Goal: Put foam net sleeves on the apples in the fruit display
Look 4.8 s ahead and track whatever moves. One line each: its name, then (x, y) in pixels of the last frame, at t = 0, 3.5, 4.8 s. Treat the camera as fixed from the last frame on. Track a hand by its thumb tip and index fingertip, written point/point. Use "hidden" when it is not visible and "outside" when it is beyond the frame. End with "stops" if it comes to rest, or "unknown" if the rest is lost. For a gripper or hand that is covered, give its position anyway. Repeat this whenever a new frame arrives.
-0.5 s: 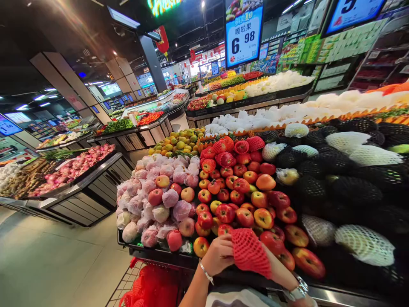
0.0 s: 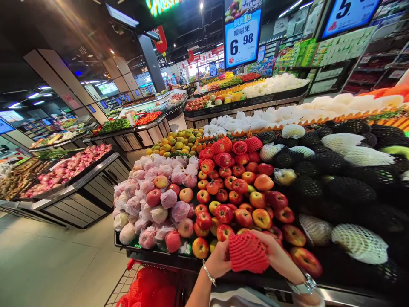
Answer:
red foam net sleeve: (248, 252) (227, 234) (243, 243)
red apple: (240, 185) (239, 220) (242, 239)
left hand: (251, 268)/(247, 247) (232, 244)/(222, 221) (219, 228)/(248, 236)
right hand: (251, 251)/(248, 240) (241, 228)/(240, 211) (257, 256)/(249, 219)

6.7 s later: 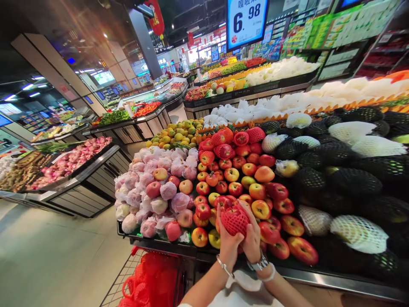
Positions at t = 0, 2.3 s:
red foam net sleeve: (234, 218) (191, 172)
red apple: (234, 215) (191, 172)
left hand: (242, 234)/(220, 203) (142, 254)/(138, 255)
right hand: (249, 224)/(240, 205) (238, 227)/(236, 221)

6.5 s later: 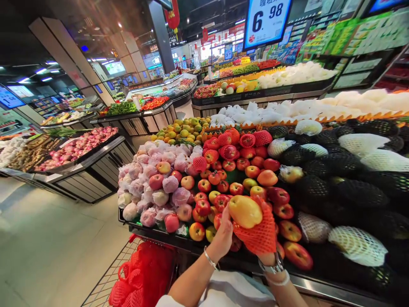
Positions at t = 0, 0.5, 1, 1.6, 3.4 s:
yellow-red apple: (245, 211) (235, 215) (229, 212) (236, 218) (239, 212)
left hand: (232, 220)/(234, 204) (238, 227)/(230, 206) (222, 212)/(218, 200) (230, 223)/(225, 207) (225, 212)/(223, 203)

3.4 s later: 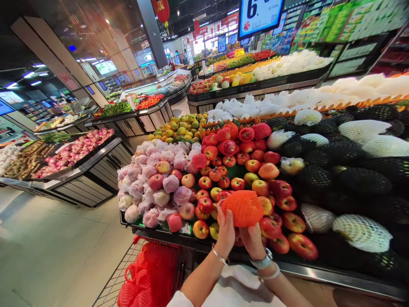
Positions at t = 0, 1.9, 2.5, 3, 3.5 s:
orange foam net sleeve: (242, 208) (251, 226) (248, 233) (257, 224) (239, 213)
yellow-red apple: (242, 208) (253, 225) (250, 233) (259, 222) (241, 212)
left hand: (228, 209)/(226, 200) (259, 255)/(241, 211) (259, 254)/(231, 214) (262, 260)/(240, 200) (249, 234)/(227, 198)

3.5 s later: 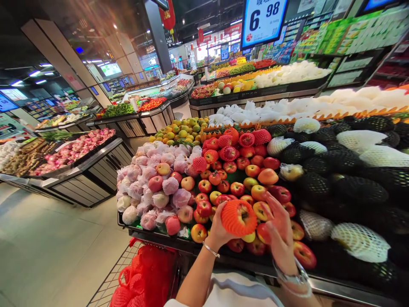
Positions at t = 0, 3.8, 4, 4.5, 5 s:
orange foam net sleeve: (238, 217) (238, 173) stops
yellow-red apple: (240, 216) (238, 172) stops
right hand: (263, 220)/(264, 200) (266, 232)/(255, 228) (261, 230)/(253, 229) (257, 233)/(253, 222) (256, 235)/(251, 231)

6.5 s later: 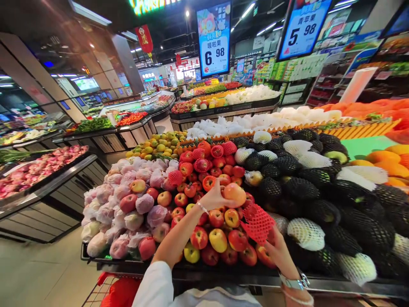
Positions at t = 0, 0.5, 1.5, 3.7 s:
red foam net sleeve: (257, 223) (222, 239) (205, 239) (220, 239)
orange-red apple: (234, 195) (205, 234) (205, 237) (219, 233)
left hand: (240, 206)/(230, 182) (210, 240)/(211, 221) (191, 228)/(203, 226) (208, 238)/(211, 222)
right hand: (254, 234)/(253, 221) (223, 253)/(213, 236) (216, 245)/(213, 238) (230, 233)/(222, 216)

